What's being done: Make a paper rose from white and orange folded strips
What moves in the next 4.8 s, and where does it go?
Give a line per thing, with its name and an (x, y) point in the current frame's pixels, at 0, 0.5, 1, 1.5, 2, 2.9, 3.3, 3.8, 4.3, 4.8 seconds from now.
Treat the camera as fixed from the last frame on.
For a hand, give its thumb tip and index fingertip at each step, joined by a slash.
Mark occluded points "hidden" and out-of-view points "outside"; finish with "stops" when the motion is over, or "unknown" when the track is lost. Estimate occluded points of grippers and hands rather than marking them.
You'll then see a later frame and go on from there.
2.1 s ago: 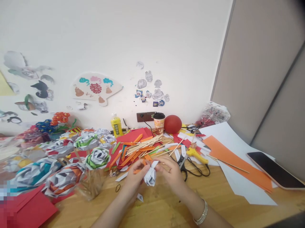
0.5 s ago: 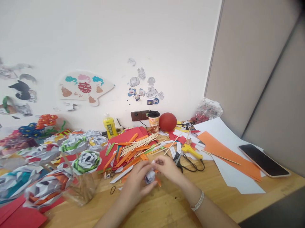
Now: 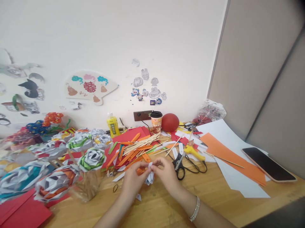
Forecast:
white and orange paper rose: (149, 174) (149, 173) (151, 174) (151, 174) (152, 174) (152, 173) (150, 174) (150, 175) (152, 182) (152, 186)
left hand: (151, 169)/(150, 167) (151, 169)/(150, 166) (150, 169)/(150, 169) (149, 168)/(150, 168) (149, 168)/(150, 169) (149, 169)/(150, 171) (148, 168)/(149, 170) (149, 168)/(149, 171) (151, 171)/(150, 173) (152, 177)/(149, 178)
right hand: (152, 166)/(153, 165) (153, 165)/(154, 164) (150, 168)/(151, 167) (151, 166)/(153, 167) (152, 165)/(152, 165) (152, 165)/(152, 165) (151, 167)/(155, 169) (151, 167)/(155, 171) (151, 171)/(152, 171) (152, 176)/(151, 177)

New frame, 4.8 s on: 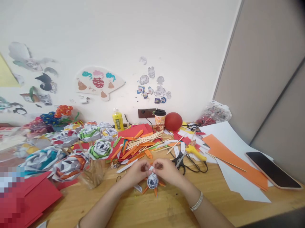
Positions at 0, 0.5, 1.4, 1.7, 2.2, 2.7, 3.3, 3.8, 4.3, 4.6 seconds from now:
white and orange paper rose: (152, 180) (152, 180) (148, 175) (146, 172) (144, 167) (143, 166) (149, 169) (152, 165) stops
left hand: (154, 172)/(151, 173) (152, 173)/(151, 176) (152, 163)/(151, 167) (149, 160)/(146, 165) (145, 155)/(143, 160) (142, 154)/(141, 159) (150, 157)/(149, 161) (157, 170)/(151, 152) (155, 168)/(159, 163) (157, 170)/(160, 167)
right hand: (154, 171)/(153, 171) (154, 172)/(153, 173) (151, 166)/(151, 172) (151, 167)/(147, 168) (148, 172)/(142, 161) (145, 179)/(142, 162) (154, 161)/(153, 156) (156, 159)/(155, 155) stops

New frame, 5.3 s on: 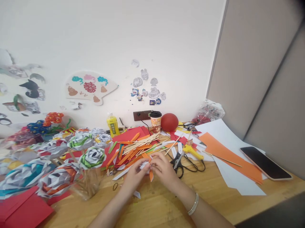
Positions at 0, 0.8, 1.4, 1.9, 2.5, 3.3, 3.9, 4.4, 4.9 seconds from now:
white and orange paper rose: (146, 167) (143, 166) (145, 167) (145, 162) (149, 164) (153, 170) (152, 181) (152, 183) (149, 183)
left hand: (149, 164)/(150, 162) (147, 162)/(145, 163) (150, 164)/(149, 161) (147, 163)/(144, 153) (144, 160)/(145, 163) (150, 167)/(151, 161) (152, 174)/(149, 173) (150, 175)/(148, 178) (150, 171)/(147, 174)
right hand: (152, 166)/(148, 167) (148, 174)/(147, 163) (153, 166)/(151, 168) (150, 164)/(151, 159) (150, 165)/(150, 160) (153, 163)/(155, 162) (150, 171)/(153, 169) (151, 176)/(151, 174) (149, 173)/(148, 172)

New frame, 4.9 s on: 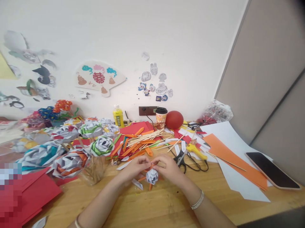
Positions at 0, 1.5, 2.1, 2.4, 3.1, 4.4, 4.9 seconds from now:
white and orange paper rose: (152, 175) (152, 176) (149, 173) (149, 171) (149, 170) (154, 163) (155, 169)
left hand: (154, 165)/(151, 167) (154, 165)/(150, 169) (151, 162)/(147, 167) (152, 160)/(148, 165) (152, 159)/(150, 164) (150, 156)/(149, 158) (156, 164)/(154, 160)
right hand: (153, 167)/(151, 166) (153, 168)/(150, 171) (152, 169)/(147, 170) (151, 170)/(147, 166) (152, 168)/(148, 169) (163, 155)/(159, 151) (157, 159)/(157, 157)

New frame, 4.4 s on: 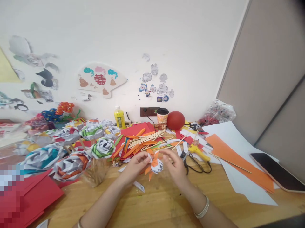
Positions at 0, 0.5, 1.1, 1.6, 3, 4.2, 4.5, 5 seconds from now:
white and orange paper rose: (155, 165) (156, 171) (157, 172) (156, 178) (156, 180) (152, 183) stops
left hand: (152, 158)/(151, 160) (157, 166)/(156, 162) (156, 165)/(154, 165) (157, 169)/(154, 168) (156, 166)/(152, 168) (151, 175)/(150, 177) (152, 173)/(150, 176) (154, 170)/(151, 174)
right hand: (165, 157)/(161, 152) (158, 161)/(158, 159) (157, 162)/(157, 162) (155, 167)/(155, 165) (154, 170)/(154, 170) (154, 172)/(152, 175) stops

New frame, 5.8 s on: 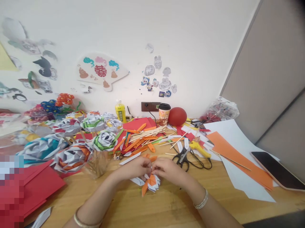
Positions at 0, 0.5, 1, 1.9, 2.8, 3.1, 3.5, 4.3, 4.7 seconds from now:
white and orange paper rose: (152, 182) (151, 172) (151, 169) (153, 159) (159, 167) (159, 166) (159, 162) (157, 171) (158, 177)
left hand: (154, 172)/(152, 174) (152, 163)/(150, 164) (152, 160)/(151, 162) (152, 151)/(152, 153) (155, 162)/(156, 165) (158, 162)/(156, 163) (158, 159)/(160, 154) (158, 160)/(155, 164) (158, 165)/(156, 167)
right hand: (152, 173)/(152, 174) (155, 167)/(149, 167) (155, 169)/(148, 163) (159, 166)/(153, 156) (160, 158)/(159, 156) (158, 159)/(157, 156) (160, 155)/(161, 154) (156, 161)/(159, 159) (157, 163)/(159, 163)

